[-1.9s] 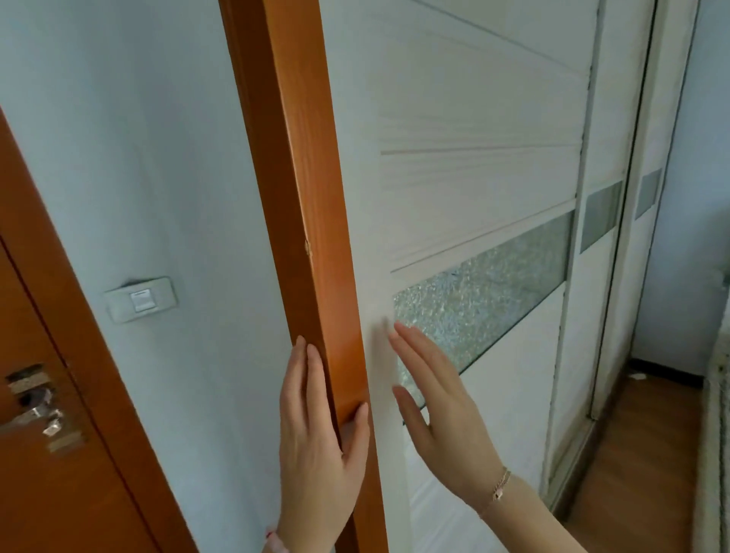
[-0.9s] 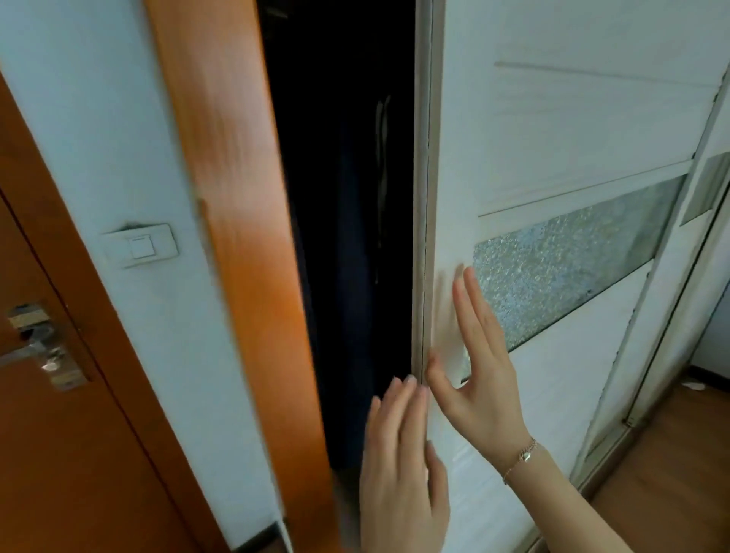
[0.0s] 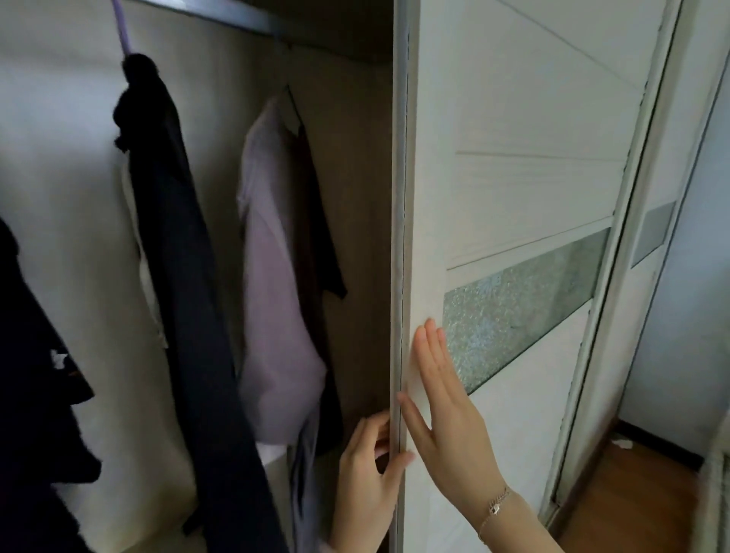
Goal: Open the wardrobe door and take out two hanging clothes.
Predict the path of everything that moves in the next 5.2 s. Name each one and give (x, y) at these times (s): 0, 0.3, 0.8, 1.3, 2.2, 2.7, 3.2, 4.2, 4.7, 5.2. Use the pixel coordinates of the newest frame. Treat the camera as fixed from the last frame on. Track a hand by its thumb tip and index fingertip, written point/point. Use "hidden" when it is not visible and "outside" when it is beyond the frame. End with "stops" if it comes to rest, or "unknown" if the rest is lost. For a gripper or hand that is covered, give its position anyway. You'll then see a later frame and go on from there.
white sliding wardrobe door: (519, 285) (546, 272) (561, 262) (515, 6) stops
gray cat T-shirt on blue hanger: (279, 285) (279, 285) (279, 285) (279, 285) (309, 247) (307, 230) (333, 319) outside hidden hidden
black trousers on purple hanger: (194, 319) (194, 319) (194, 319) (194, 319) (185, 223) (201, 207) (216, 367) hidden hidden hidden
left hand: (410, 453)/(408, 407) (468, 412)/(464, 381) (499, 397)/(484, 372) (406, 277)/(419, 265) (168, 110)/(181, 104) (152, 61)/(191, 36) (215, 270)/(221, 217) unknown
right hand: (394, 390)/(413, 326) (457, 355)/(478, 299) (486, 338)/(506, 285) (394, 223)/(390, 199) (300, 122)/(289, 117) (316, 87)/(298, 74) (331, 232)/(308, 206) unknown

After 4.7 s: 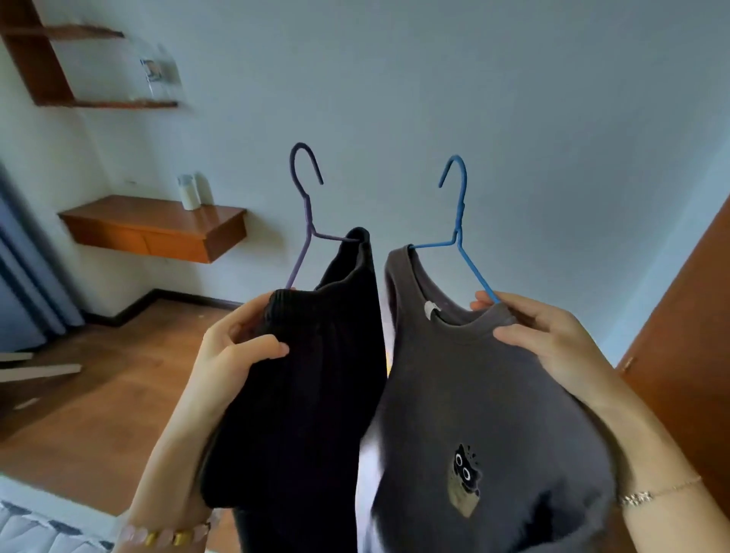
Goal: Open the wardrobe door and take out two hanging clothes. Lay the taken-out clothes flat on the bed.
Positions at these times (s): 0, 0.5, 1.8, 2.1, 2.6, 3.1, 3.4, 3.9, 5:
gray cat T-shirt on blue hanger: (479, 439) (391, 300) (91, 231) (5, 214) outside outside outside outside outside
black trousers on purple hanger: (299, 416) (288, 310) (50, 251) outside outside outside outside outside outside
left hand: (288, 357)/(303, 301) (283, 281)/(271, 255) (14, 260)/(3, 248) outside outside outside outside outside unknown
right hand: (497, 335)/(475, 304) (384, 254)/(371, 245) (61, 223)/(50, 219) outside outside outside outside outside unknown

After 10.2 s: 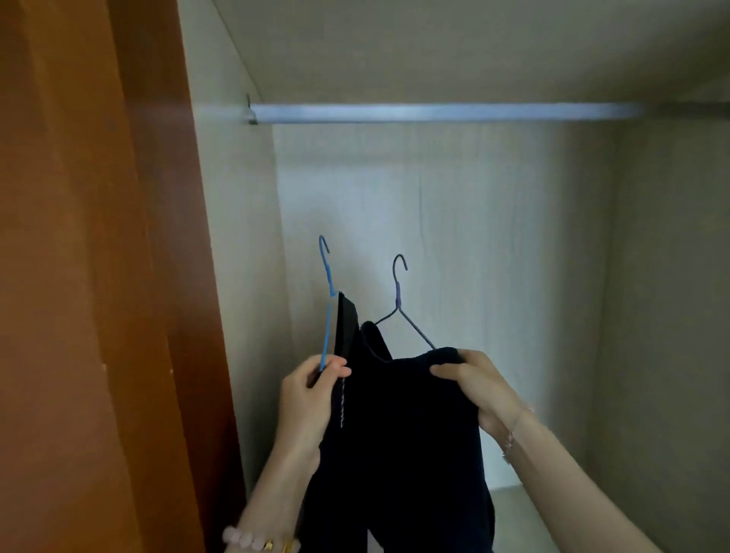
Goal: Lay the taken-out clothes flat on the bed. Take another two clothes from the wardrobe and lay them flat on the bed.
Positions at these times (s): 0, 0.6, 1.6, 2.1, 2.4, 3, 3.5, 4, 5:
black Li-Ning T-shirt on blue hanger: (336, 468) outside hidden hidden hidden hidden hidden hidden hidden
navy shorts on purple hanger: (424, 450) outside hidden hidden hidden hidden hidden hidden hidden
left hand: (339, 364)/(351, 370) outside unknown
right hand: (433, 377)/(423, 372) outside unknown

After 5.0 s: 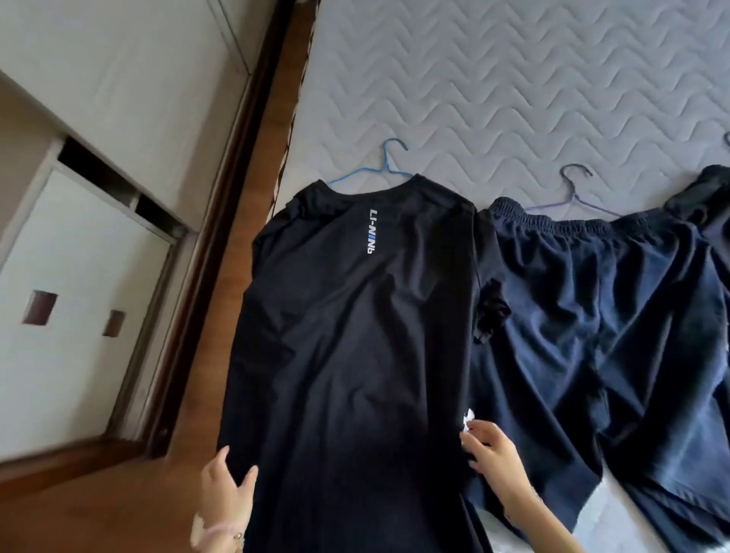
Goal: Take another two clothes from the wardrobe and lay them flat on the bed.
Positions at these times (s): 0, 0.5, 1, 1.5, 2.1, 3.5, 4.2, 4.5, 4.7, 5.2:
black Li-Ning T-shirt on blue hanger: (354, 376) (352, 395) (350, 388) (342, 397) (347, 353) (372, 326) (352, 343) (357, 350) (360, 343) (388, 333)
left hand: (252, 474)/(227, 455) (218, 533)/(215, 520) (212, 532)/(203, 541) (186, 536)/(185, 539) (355, 359)/(361, 351) (489, 256)/(495, 258) (415, 287)/(416, 282) (436, 289)/(458, 284) (456, 279)/(453, 278) (426, 261)/(424, 239)
right hand: (462, 440)/(461, 432) (457, 535)/(469, 534) outside outside (508, 359)/(509, 349) (551, 294)/(543, 299) (425, 385)/(411, 378) (437, 332)/(456, 325) (449, 321)/(451, 325) (618, 255)/(614, 250)

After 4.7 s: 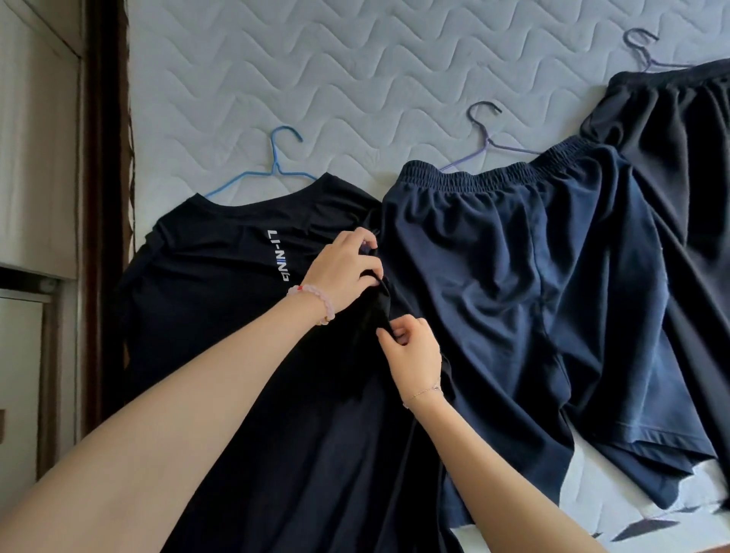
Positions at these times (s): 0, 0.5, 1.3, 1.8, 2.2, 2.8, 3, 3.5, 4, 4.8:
black Li-Ning T-shirt on blue hanger: (285, 382) (319, 355) (293, 371) (280, 358) (270, 350) (305, 358) (309, 365) (340, 361) (322, 382) (294, 388)
left hand: (379, 274)/(376, 273) (343, 256)/(336, 230) (111, 329)/(103, 318) (142, 281)/(131, 263) (95, 274)/(105, 273) (167, 344)/(161, 320) (167, 349)/(176, 353) (227, 419)/(222, 385) (168, 363)/(189, 349) unknown
right hand: (383, 326)/(387, 330) (548, 202)/(544, 195) (319, 292)/(309, 271) (295, 313)/(282, 284) (228, 274)/(222, 248) (216, 269)/(202, 269) (242, 240)/(231, 242) (264, 283)/(250, 269) (248, 300)/(243, 303) (237, 273)/(222, 257)

